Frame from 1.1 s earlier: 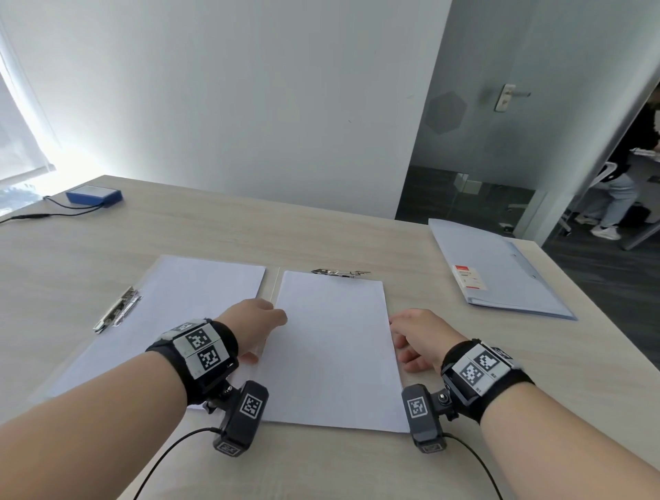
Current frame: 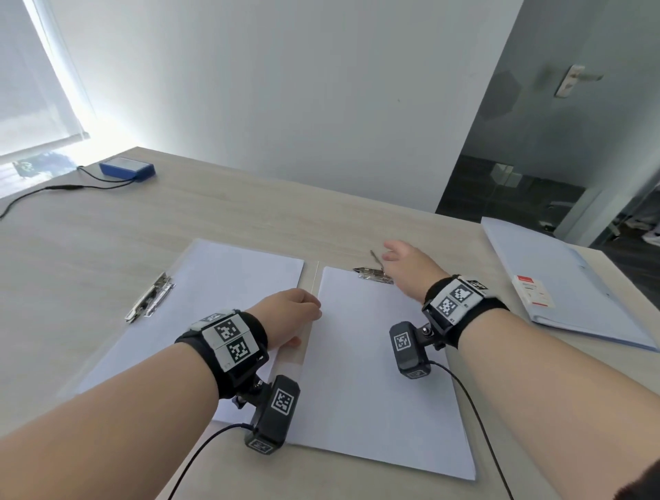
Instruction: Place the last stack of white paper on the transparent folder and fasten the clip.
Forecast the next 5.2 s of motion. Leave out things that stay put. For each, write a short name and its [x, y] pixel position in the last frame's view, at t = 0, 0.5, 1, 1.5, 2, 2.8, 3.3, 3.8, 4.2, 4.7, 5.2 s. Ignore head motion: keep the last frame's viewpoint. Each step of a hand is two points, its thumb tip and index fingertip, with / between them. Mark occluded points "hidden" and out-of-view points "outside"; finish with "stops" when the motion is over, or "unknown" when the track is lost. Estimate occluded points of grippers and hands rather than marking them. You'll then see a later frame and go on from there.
transparent clip folder with white paper: [312, 350] [312, 350] [312, 350] [312, 350] [317, 342] [472, 260] outside outside [591, 285] [566, 274] [579, 289]
left hand: [317, 308]/[322, 306] [316, 310]/[322, 309] [317, 313]/[320, 312] [319, 315]/[321, 314] [327, 321]/[323, 312] [419, 284]/[404, 300] [552, 358]/[591, 304] [561, 335]/[560, 321] [549, 293]/[525, 282] [552, 279]/[528, 278] [565, 292]/[539, 291]
right hand: [386, 265]/[382, 243] [379, 285]/[358, 271] [408, 313]/[403, 291] [448, 329]/[448, 308] [439, 381]/[431, 384] [611, 357]/[603, 342] outside outside outside [652, 326]/outside outside

